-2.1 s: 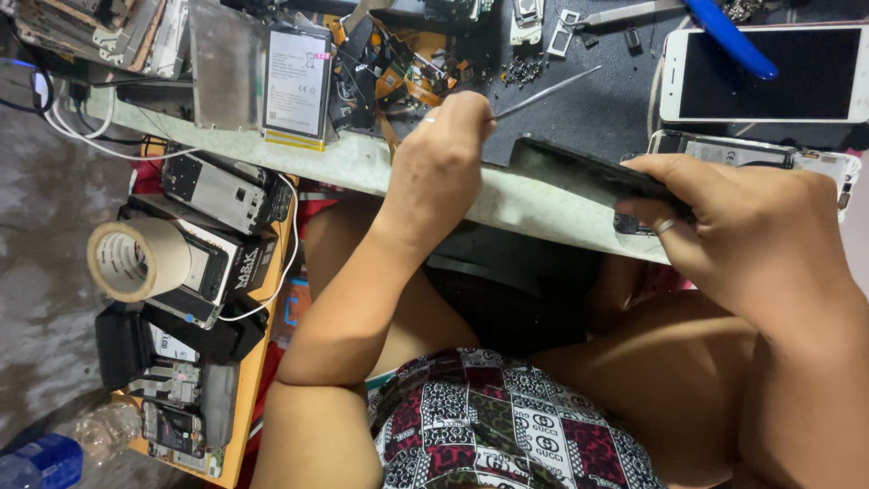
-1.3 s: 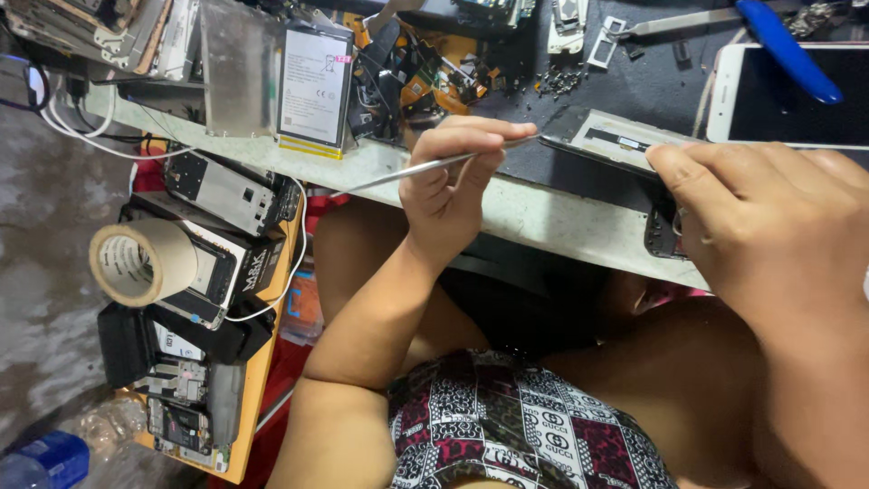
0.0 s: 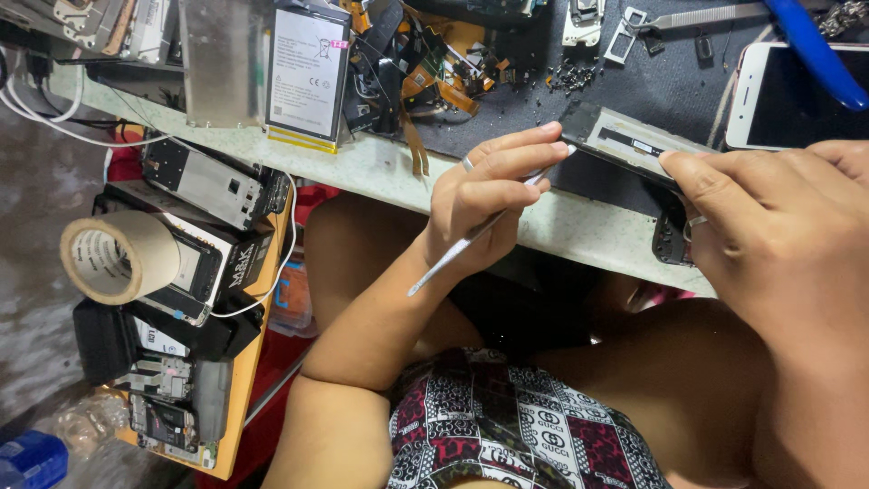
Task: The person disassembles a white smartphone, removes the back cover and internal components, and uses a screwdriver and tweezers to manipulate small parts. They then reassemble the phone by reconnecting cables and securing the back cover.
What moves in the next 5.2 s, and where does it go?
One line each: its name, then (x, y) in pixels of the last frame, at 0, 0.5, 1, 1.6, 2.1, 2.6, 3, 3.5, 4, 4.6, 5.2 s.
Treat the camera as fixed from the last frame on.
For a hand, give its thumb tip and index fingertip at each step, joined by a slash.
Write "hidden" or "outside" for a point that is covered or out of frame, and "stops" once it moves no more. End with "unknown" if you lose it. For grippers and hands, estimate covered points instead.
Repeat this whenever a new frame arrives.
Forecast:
black phone screen assembly with metal frame: (652, 151) (650, 150) (634, 168) (643, 155) (644, 156) (650, 159) (651, 162) (642, 160) (618, 167) (622, 163) (604, 165)
thin metal pry tool: (486, 224) (491, 233) (484, 228) (443, 173) (457, 184) (475, 114) (514, 158) (524, 259) (522, 201) (444, 180) (427, 158)
left hand: (542, 177)/(522, 184) (548, 175)/(530, 185) (526, 170)/(524, 162) (498, 160)/(473, 146) (520, 171)/(501, 158) (546, 141)/(527, 137) (556, 163)/(554, 145) (562, 175)/(558, 188) (546, 138)/(538, 143) (507, 140)/(482, 130) (491, 128)/(466, 122)
right hand: (706, 195)/(675, 165) (704, 181)/(669, 163) (678, 189)/(655, 183) (688, 182)/(681, 170) (693, 184)/(671, 167) (711, 168)/(675, 165) (713, 175)/(671, 169) (686, 182)/(671, 173) (664, 193)/(644, 180) (668, 194)/(631, 166) (612, 198)/(593, 169)

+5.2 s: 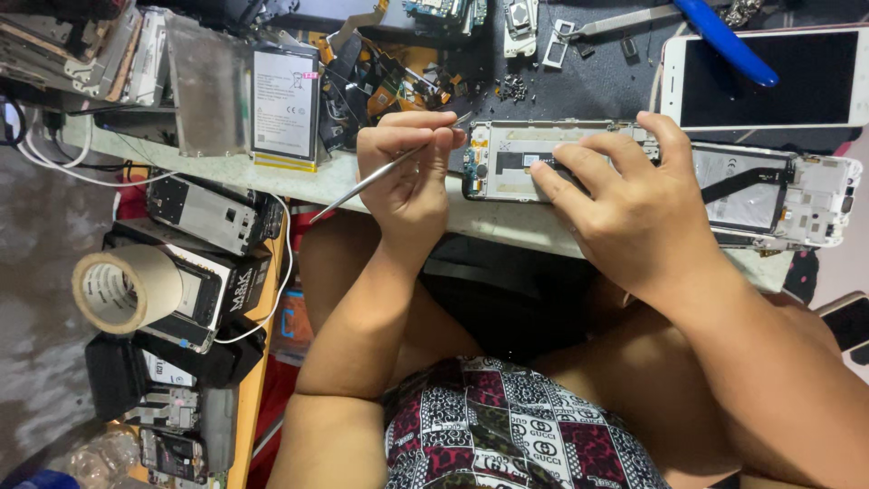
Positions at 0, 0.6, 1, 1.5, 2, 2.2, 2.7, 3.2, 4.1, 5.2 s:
black phone screen assembly with metal frame: (550, 160) (551, 164) (516, 196) (514, 174) (513, 180) (487, 179) (486, 179) (493, 147) (488, 136) (499, 138)
thin metal pry tool: (391, 167) (383, 172) (382, 172) (375, 179) (378, 185) (384, 184) (409, 173) (411, 229) (420, 235) (394, 227)
left hand: (445, 136)/(422, 132) (430, 140)/(403, 136) (429, 142)/(405, 139) (398, 154)/(400, 132) (405, 159)/(419, 148) (412, 159)/(421, 146) (436, 143)/(430, 125) (434, 201)/(427, 194) (442, 199)/(430, 202) (424, 199)/(406, 192)
right hand: (562, 189)/(541, 165) (557, 217)/(569, 147) (513, 237)/(516, 169) (526, 213)/(531, 158) (553, 157)/(571, 151) (501, 162)/(508, 150) (483, 214)/(465, 162) (483, 191)/(464, 153) (488, 194)/(459, 166) (496, 199)/(459, 173)

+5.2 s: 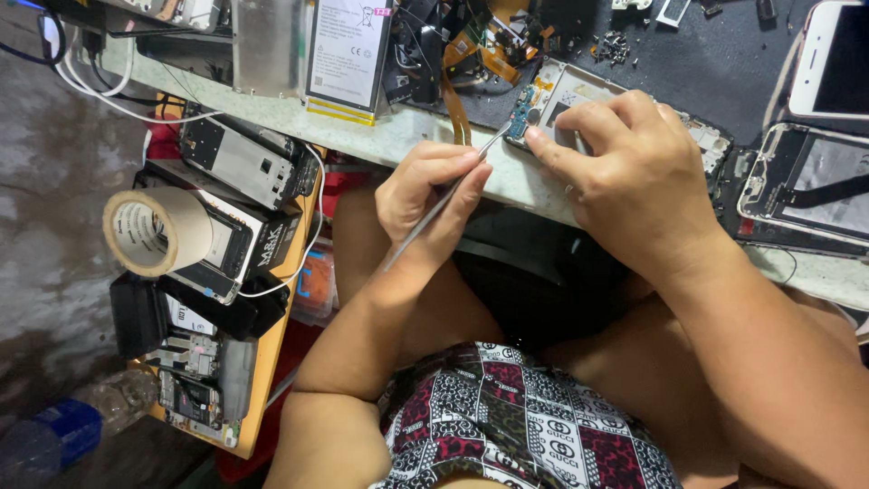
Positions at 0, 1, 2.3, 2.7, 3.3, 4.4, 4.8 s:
black phone screen assembly with metal frame: (584, 103) (600, 102) (594, 103) (590, 97) (588, 105) (573, 123) (568, 119)
thin metal pry tool: (449, 194) (465, 188) (490, 214) (507, 216) (510, 216) (474, 198) (500, 184)
left hand: (487, 166)/(469, 156) (509, 160)/(498, 157) (520, 171)/(510, 170) (526, 181)/(522, 174) (521, 190)/(525, 175) (507, 160)/(504, 150) (523, 136)/(505, 118)
right hand: (566, 174)/(530, 140) (567, 164)/(538, 137) (570, 170)/(540, 138) (561, 163)/(543, 138) (548, 160)/(549, 103) (541, 162)/(560, 115) (544, 161)/(565, 110)

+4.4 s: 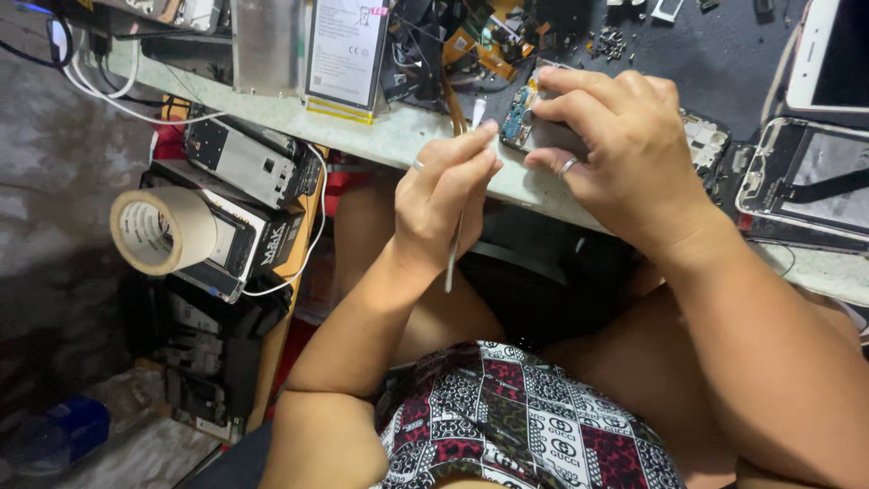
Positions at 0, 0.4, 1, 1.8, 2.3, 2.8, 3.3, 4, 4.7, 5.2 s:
black phone screen assembly with metal frame: (559, 122) (555, 117) (563, 118) (568, 101) (565, 99) (558, 99) (562, 98) (553, 96) (593, 114) (593, 114)
thin metal pry tool: (463, 197) (489, 184) (484, 162) (476, 156) (480, 166) (502, 165) (487, 160) (489, 175) (479, 206) (487, 220)
small blue circuit board: (516, 114) (516, 114) (518, 105) (516, 108) (516, 112) (517, 113) (516, 113) (517, 118) (538, 136) (555, 150)
left hand: (495, 160)/(490, 150) (510, 136)/(493, 119) (510, 118)/(495, 130) (506, 113)/(488, 129) (507, 115)/(492, 128) (534, 119)/(505, 129) (513, 111)/(493, 124) (508, 111)/(498, 121) (522, 131)/(512, 128) (531, 142)/(520, 141)
right hand: (530, 161)/(546, 115) (533, 160)/(550, 110) (538, 158)/(551, 117) (535, 161)/(534, 114) (534, 160)/(530, 115) (538, 155)/(537, 122) (533, 158)/(529, 115) (534, 159)/(528, 121) (550, 149)/(560, 109) (566, 157)/(579, 145)

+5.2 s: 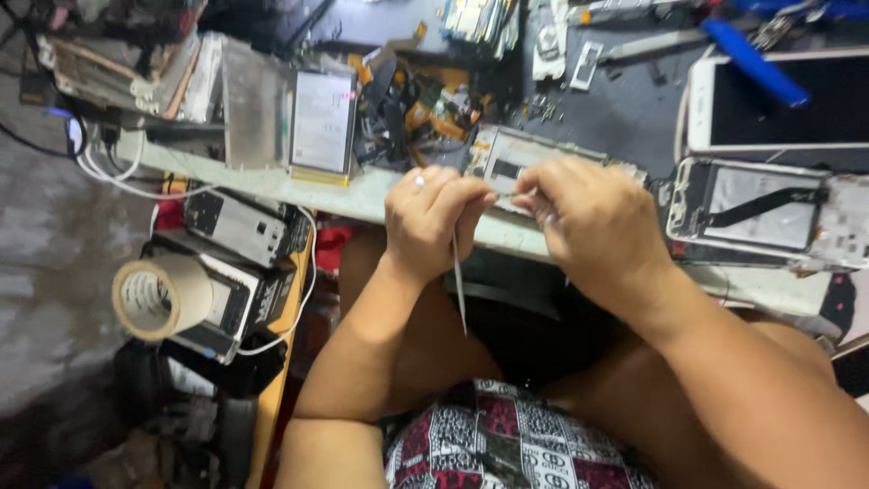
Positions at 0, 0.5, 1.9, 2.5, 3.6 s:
black phone screen assembly with metal frame: (543, 160) (543, 160) (597, 135) (540, 87) (579, 147)
thin metal pry tool: (456, 258) (449, 221) (444, 186) (477, 237) (418, 173)
left hand: (489, 188)/(479, 189) (456, 140)/(458, 137) (519, 136)/(495, 70) (505, 151)/(505, 144) (451, 88)/(441, 70)
right hand: (520, 200)/(529, 190) (501, 201)/(526, 205) (628, 139)/(643, 112) (710, 105)/(686, 85) (633, 138)/(618, 115)

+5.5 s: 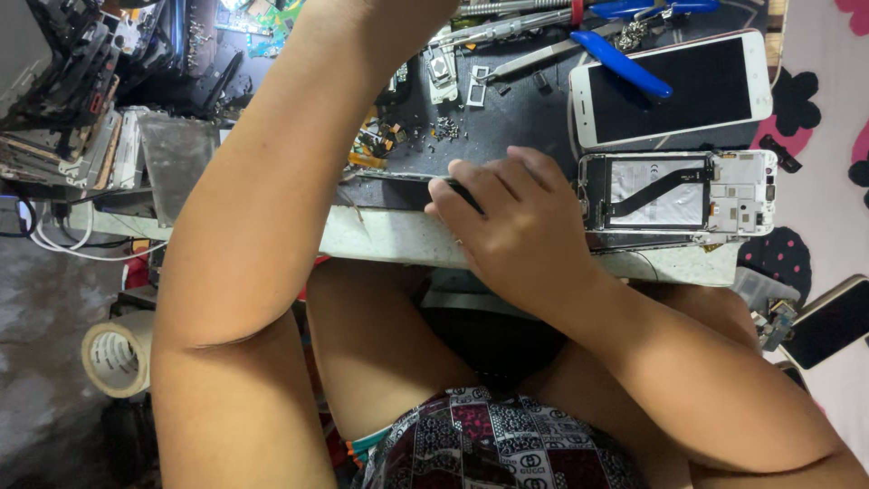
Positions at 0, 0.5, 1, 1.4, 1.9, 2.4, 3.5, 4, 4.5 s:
black phone screen assembly with metal frame: (428, 189) (418, 187) (418, 179) (419, 171) (432, 168) (446, 166) (445, 164) (444, 159) (447, 157)
silver craft knife: hidden hidden hidden (261, 152) (268, 175) (303, 202) (316, 207) (308, 213) (340, 203)
right hand: (443, 209)/(440, 184) (456, 193)/(439, 174) (450, 202)/(437, 163) (456, 210)/(433, 159) (474, 201)/(440, 142) (478, 191)/(454, 143) (479, 190)/(446, 131) (479, 185)/(456, 137) (477, 185)/(452, 134)

